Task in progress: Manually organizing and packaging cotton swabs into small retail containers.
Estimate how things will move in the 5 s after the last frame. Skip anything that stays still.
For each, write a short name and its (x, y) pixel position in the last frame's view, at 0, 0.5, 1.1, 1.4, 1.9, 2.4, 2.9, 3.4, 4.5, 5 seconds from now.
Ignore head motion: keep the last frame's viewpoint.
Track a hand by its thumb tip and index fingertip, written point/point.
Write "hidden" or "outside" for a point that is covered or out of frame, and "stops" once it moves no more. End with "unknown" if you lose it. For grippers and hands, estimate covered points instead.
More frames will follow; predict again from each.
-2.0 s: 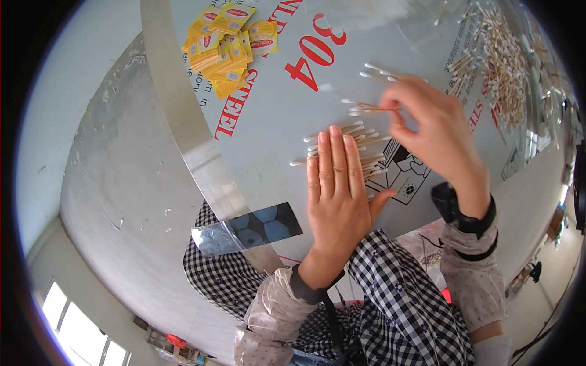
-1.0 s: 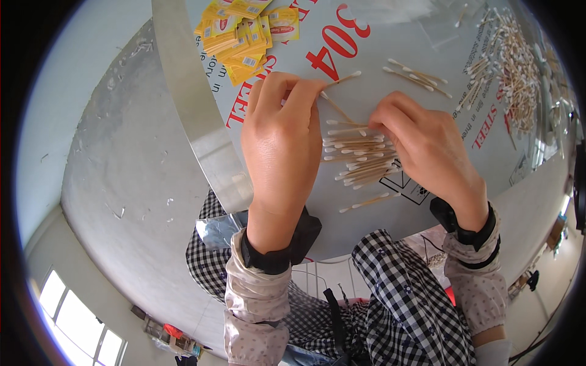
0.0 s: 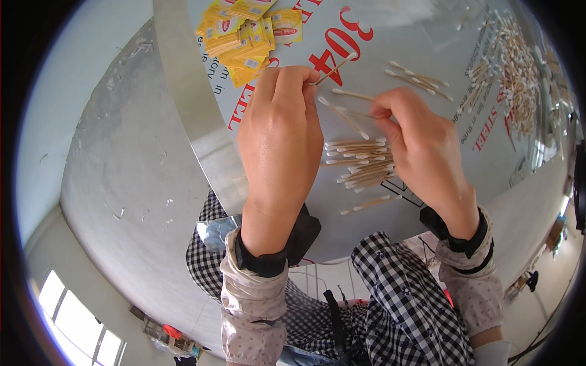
bunch of cotton swabs: (363, 163) (363, 163) (364, 158) (366, 156) (361, 159) (355, 158) (381, 147) (357, 153) (358, 147) (358, 147)
single cotton swab: (333, 70) (347, 85) (351, 120) hidden hidden hidden hidden hidden hidden hidden
left hand: (307, 88)/(307, 83) (316, 98)/(323, 89) (316, 177)/(289, 112) (322, 192)/(295, 120) (345, 233)/(305, 188) (409, 209)/(371, 159) (411, 175)/(352, 114) (317, 190)/(287, 124) (258, 182)/(247, 129) (236, 78)/(269, 33)
right hand: (386, 123)/(382, 116) (392, 126)/(382, 122) (436, 150)/(413, 97) (429, 162)/(417, 105) (393, 200)/(383, 204) (473, 164)/(453, 183) (466, 149)/(435, 139) (433, 149)/(398, 106) (488, 143)/(438, 106) (412, 72)/(365, 50)

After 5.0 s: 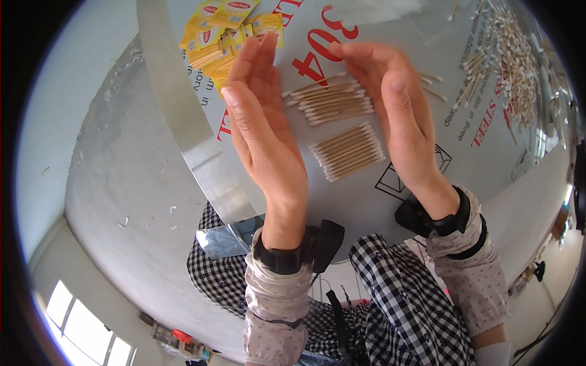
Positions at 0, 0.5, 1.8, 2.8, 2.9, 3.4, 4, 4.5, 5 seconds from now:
bunch of cotton swabs: (347, 152) (347, 155) (341, 159) (346, 166) (359, 181) (363, 187) (358, 185) (365, 185) (359, 186)
small bunch of cotton swabs: (331, 101) (332, 125) hidden (333, 138) stops
left hand: (214, 91)/(249, 38) (244, 165)/(253, 93) (270, 202)/(258, 127) (376, 211)/(345, 168) (379, 214)/(350, 172) (385, 220)/(357, 181) stops
right hand: (400, 69)/(351, 47) (418, 111)/(361, 66) (447, 165)/(378, 93) (373, 168)/(375, 163) (370, 167)/(375, 162) (368, 170)/(372, 166) (369, 169)/(377, 170) (367, 162)/(371, 163) (363, 169)/(369, 166)

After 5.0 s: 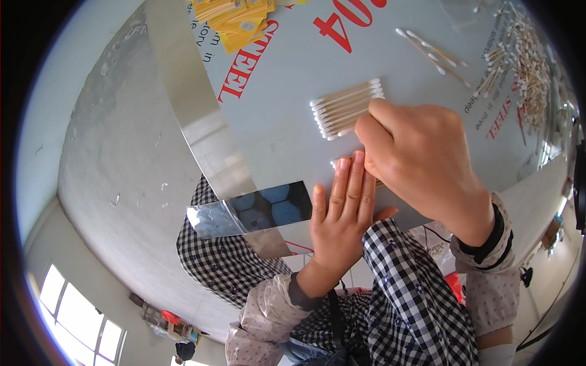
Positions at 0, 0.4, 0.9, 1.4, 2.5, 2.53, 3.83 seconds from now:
bunch of cotton swabs: (364, 168) (367, 165) (369, 166) (371, 166) (351, 143) (348, 143) (370, 133)
small bunch of cotton swabs: (348, 108) (348, 108) (348, 108) (351, 103) (340, 90) (340, 90) (357, 95)
single cotton swab: (353, 129) (363, 107) (363, 102) (363, 108) hidden hidden hidden
right hand: (377, 147)/(386, 143) (413, 109)/(407, 102) (404, 95)/(396, 78) (405, 98)/(403, 85) (437, 171)/(438, 161) (431, 167)/(431, 157) (451, 120)/(436, 113)

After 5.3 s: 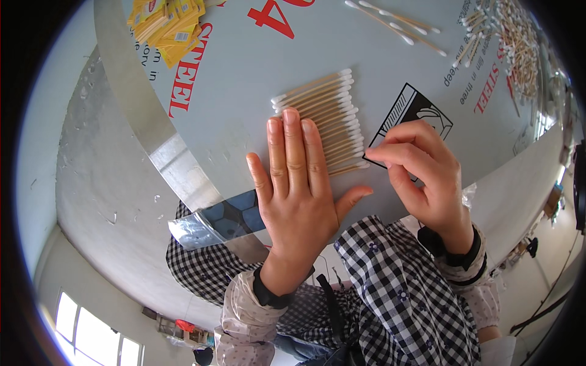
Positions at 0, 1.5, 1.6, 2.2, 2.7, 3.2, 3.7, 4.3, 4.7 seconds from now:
bunch of cotton swabs: (330, 142) hidden hidden (334, 154) (334, 156) (335, 158) (336, 162) hidden hidden
right hand: (389, 164)/(378, 151) (391, 129)/(368, 121) (391, 131)/(367, 123) (388, 126)/(365, 120) (382, 114)/(358, 103) (384, 116)/(361, 107) (402, 148)/(394, 139) (389, 165)/(379, 160) (388, 168)/(383, 164)

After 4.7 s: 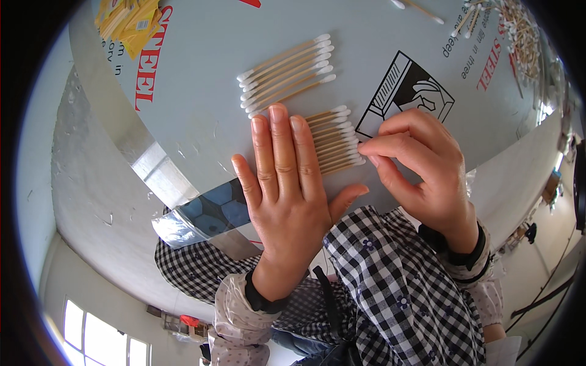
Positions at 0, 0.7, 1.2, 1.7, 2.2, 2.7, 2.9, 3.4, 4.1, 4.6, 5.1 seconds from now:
bunch of cotton swabs: hidden hidden (326, 141) (322, 148) (325, 147) (319, 152) (323, 153) (322, 152) (297, 191) (301, 177) (298, 180)
right hand: (381, 153)/(374, 148) (372, 144)/(372, 134) (374, 148)/(378, 133) (474, 189)/(492, 173) (482, 189)/(484, 186) (426, 161)/(420, 156) (412, 156)/(404, 150) (433, 184)/(427, 182) (422, 335)/(424, 310) (302, 130)/(288, 94) (308, 129)/(274, 94)

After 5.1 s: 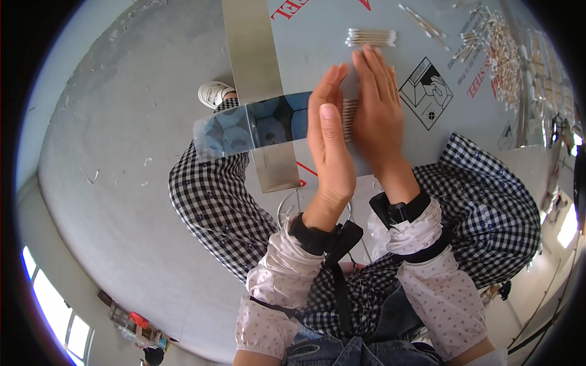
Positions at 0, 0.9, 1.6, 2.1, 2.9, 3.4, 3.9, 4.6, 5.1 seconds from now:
bunch of cotton swabs: (353, 120) (304, 107) (305, 106) (305, 105) (301, 115) (298, 112) (294, 110) (281, 118) (281, 118)
dark blue patterned plastic strip: (264, 124) (264, 124) (264, 124) (275, 113) (281, 118) (290, 115) (300, 117) (352, 107) (320, 110)
small clear plastic bag: (223, 134) (223, 134) (223, 134) (251, 120) (261, 126) (271, 122) stops
left hand: (318, 102)/(331, 67) (298, 157)/(312, 155) (297, 150)/(307, 143) (230, 97)/(219, 94) (273, 143)/(267, 89) (282, 137)/(272, 92) (286, 138)/(278, 90) (286, 138)/(284, 88) (283, 128)/(276, 80)
right hand: (369, 87)/(361, 53) (318, 71)/(305, 36) unknown

